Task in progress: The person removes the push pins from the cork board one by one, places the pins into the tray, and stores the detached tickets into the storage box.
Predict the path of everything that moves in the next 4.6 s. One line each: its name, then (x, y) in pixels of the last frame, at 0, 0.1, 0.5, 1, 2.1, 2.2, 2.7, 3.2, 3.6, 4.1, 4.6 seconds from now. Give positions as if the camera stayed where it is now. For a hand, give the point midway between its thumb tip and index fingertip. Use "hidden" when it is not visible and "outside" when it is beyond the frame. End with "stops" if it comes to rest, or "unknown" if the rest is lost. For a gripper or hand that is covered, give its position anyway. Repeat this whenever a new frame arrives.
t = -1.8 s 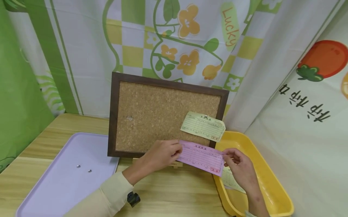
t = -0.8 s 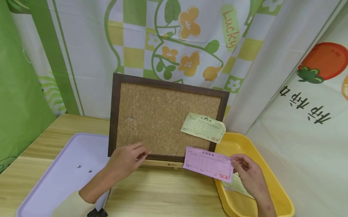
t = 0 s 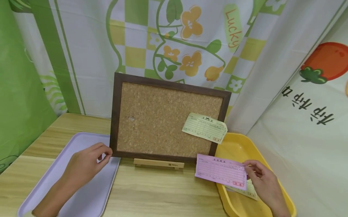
pink paper ticket: (221, 171) (223, 171) (229, 171) (235, 176) (240, 183) (240, 183) (238, 184) stops
left hand: (113, 155) (110, 156) (99, 159) (88, 160) (85, 164) (85, 164) (85, 163) (87, 163) (98, 160) (123, 156) (144, 150)
right hand: (244, 164) (247, 165) (253, 167) (259, 171) (259, 175) (258, 175) (256, 174) (258, 168) (249, 163) (241, 159) (235, 151)

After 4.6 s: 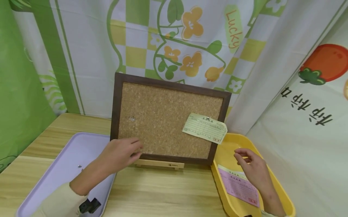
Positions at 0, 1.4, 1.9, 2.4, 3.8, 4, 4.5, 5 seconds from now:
pale yellow paper ticket: (205, 128) (205, 128) (205, 128) (211, 129) (212, 133) stops
left hand: (144, 150) (196, 133) (205, 126) (210, 122) (212, 119) (211, 120) (211, 120) (209, 123)
right hand: (235, 152) (229, 137) (228, 132) (228, 133) (230, 134) stops

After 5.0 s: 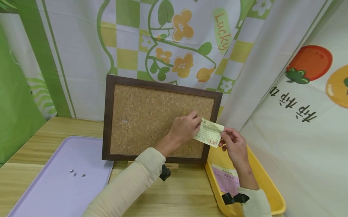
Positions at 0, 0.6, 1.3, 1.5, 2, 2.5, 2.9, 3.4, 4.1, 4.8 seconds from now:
pale yellow paper ticket: (206, 131) (206, 133) (204, 142) (206, 144) (213, 150) (220, 157) (226, 161) (229, 164) (233, 165) (235, 168)
left hand: (202, 123) (197, 129) (177, 140) (168, 142) (141, 145) (116, 150) (102, 152) (85, 154) (70, 157) (66, 163)
right hand: (223, 132) (225, 133) (228, 141) (230, 143) (237, 149) (244, 155) (249, 159) (251, 162) (257, 164) (258, 166)

